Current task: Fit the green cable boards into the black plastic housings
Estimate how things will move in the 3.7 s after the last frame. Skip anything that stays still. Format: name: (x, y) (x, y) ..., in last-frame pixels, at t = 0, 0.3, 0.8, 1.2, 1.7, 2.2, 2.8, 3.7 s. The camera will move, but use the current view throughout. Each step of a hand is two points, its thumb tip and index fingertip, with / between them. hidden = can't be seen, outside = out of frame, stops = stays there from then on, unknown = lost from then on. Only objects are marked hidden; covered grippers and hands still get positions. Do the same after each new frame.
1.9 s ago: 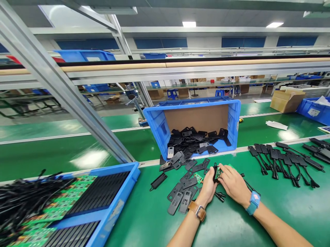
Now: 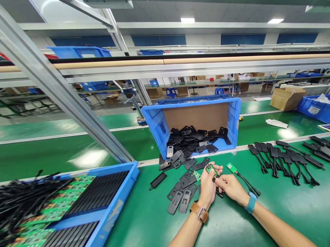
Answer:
green circuit board with black cable: (212, 171) (213, 171) (211, 172) (211, 171) (212, 172) (204, 172) (207, 173) hidden
black plastic housing shell: (211, 172) (212, 171) (211, 173) (211, 172) (212, 173) (203, 173) (207, 174) (223, 178)
flat black housing cover: (205, 162) (205, 162) (205, 162) (205, 162) (205, 162) (205, 162) (208, 160) (224, 176)
left hand: (214, 168)/(213, 164) (214, 168)/(213, 163) (214, 169)/(213, 164) (214, 168)/(212, 164) (214, 169)/(214, 165) (207, 169)/(205, 166) (210, 170)/(209, 168) (229, 178)/(228, 173)
right hand: (215, 179)/(219, 189) (215, 178)/(219, 183) (215, 178)/(219, 186) (215, 179)/(219, 184) (215, 179)/(217, 181) (218, 168)/(216, 172) (210, 160)/(213, 162) (224, 170)/(223, 172)

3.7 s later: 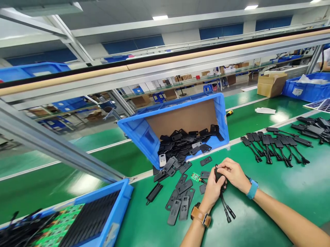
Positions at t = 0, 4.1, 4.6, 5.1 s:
left hand: (225, 175)/(224, 169) (200, 177)/(199, 189) (208, 164)/(207, 173) (206, 165)/(205, 172)
right hand: (219, 169)/(218, 170) (245, 147)/(251, 137) (255, 140)/(257, 135) (277, 138)/(282, 135)

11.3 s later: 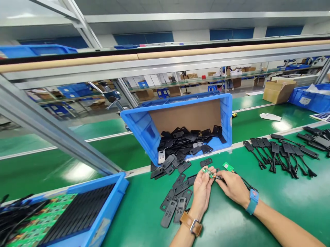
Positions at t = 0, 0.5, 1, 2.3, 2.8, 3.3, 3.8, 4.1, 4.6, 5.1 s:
green circuit board with black cable: (209, 172) (215, 177) (217, 174) (213, 181) (213, 181) (211, 178) (207, 178) (203, 180) (203, 182) (204, 180)
black plastic housing shell: (192, 180) (192, 180) (197, 177) (212, 181) (211, 181) (209, 178) (207, 179) (203, 181) (204, 184) (206, 181)
left hand: (209, 173)/(208, 168) (217, 177)/(222, 172) (197, 182)/(200, 171) (212, 177)/(215, 172) (210, 177)/(213, 172) (213, 179)/(214, 172) (212, 177)/(211, 174) (207, 177)/(206, 174) stops
right hand: (218, 181)/(216, 178) (221, 183)/(218, 182) (222, 179)/(221, 182) (217, 188)/(215, 189) (217, 189)/(214, 190) (217, 189)/(212, 187) (214, 191)/(212, 192) (211, 191)/(215, 200) (212, 192)/(216, 205) (212, 191)/(214, 195)

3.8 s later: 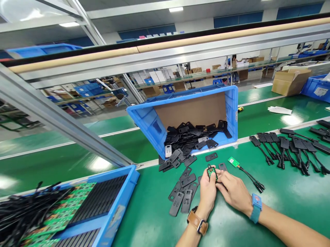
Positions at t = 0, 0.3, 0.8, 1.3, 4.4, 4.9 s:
black plastic housing shell: (211, 173) (208, 175) (209, 177) (211, 175) hidden (223, 165)
right hand: (219, 184)/(217, 185) (216, 184)/(220, 193) (217, 185)/(221, 198) (217, 185)/(219, 188) unknown

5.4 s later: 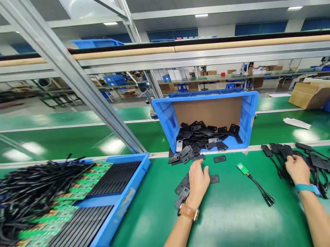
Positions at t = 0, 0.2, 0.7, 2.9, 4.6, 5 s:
handful of black plastic housings: hidden hidden hidden outside hidden (152, 187)
left hand: (206, 167)/(205, 161) (206, 169)/(205, 164) (217, 176)/(215, 169) outside unknown

